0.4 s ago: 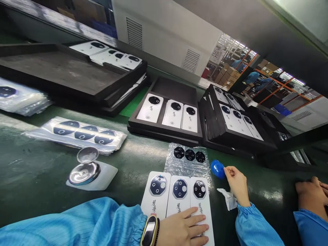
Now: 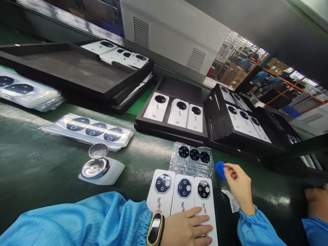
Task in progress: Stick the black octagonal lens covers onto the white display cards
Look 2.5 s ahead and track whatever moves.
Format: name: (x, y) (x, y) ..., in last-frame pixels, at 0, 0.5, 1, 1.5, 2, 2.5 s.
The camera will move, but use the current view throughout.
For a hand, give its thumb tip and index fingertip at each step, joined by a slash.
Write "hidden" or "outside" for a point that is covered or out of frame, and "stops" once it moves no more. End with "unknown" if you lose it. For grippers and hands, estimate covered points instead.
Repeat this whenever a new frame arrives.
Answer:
blue protective film: (184, 188) (184, 188) (184, 188) (183, 189) (182, 189) (185, 206)
right hand: (223, 168)/(218, 168) (188, 176)/(185, 183) (188, 176)/(183, 182) (187, 176)/(185, 182) (189, 178)/(184, 186) (194, 211)/(191, 222)

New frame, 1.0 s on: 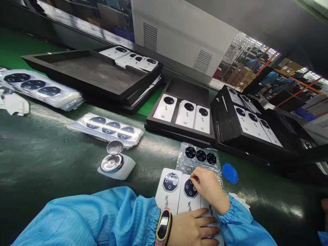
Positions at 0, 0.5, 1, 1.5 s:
blue protective film: (191, 188) (190, 188) (189, 188) (192, 204)
right hand: (194, 176)/(190, 182) (194, 177)/(192, 182) (196, 178)/(191, 185) (201, 210)/(198, 221)

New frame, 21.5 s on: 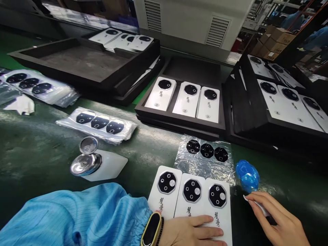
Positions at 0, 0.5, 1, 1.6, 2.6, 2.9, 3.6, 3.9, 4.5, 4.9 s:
black octagonal lens cover: (221, 154) (221, 154) (221, 154) (221, 154) (247, 201) (251, 221) (223, 199) stops
white wiping cloth: (256, 204) (258, 223) (259, 232) stops
right hand: (249, 204)/(245, 204) (246, 210)/(243, 218) (231, 168)/(225, 160) (219, 157)/(215, 147) (249, 204)/(285, 172) (258, 230)/(302, 213) (230, 192)/(227, 191) (227, 191)/(222, 190) (225, 190)/(219, 192) (225, 189)/(219, 192)

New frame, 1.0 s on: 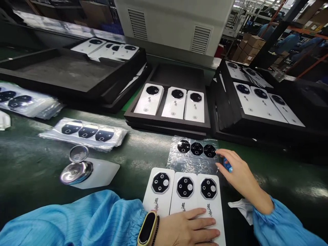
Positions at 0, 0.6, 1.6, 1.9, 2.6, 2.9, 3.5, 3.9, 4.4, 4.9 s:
black octagonal lens cover: (210, 151) (210, 151) (228, 185) (232, 202) (212, 190) (211, 191) stops
left hand: outside/(217, 245) outside/(217, 245) (219, 204)/(211, 208) (231, 203)/(215, 201) (209, 217)/(209, 214) (208, 220)/(211, 208) stops
right hand: (218, 161)/(212, 155) (207, 153)/(204, 145) (230, 188)/(248, 155) (237, 207)/(256, 182) (217, 182)/(215, 182) (214, 182)/(211, 182) (213, 182)/(208, 185) (213, 180)/(208, 184) (213, 180)/(209, 185) (212, 178)/(208, 183)

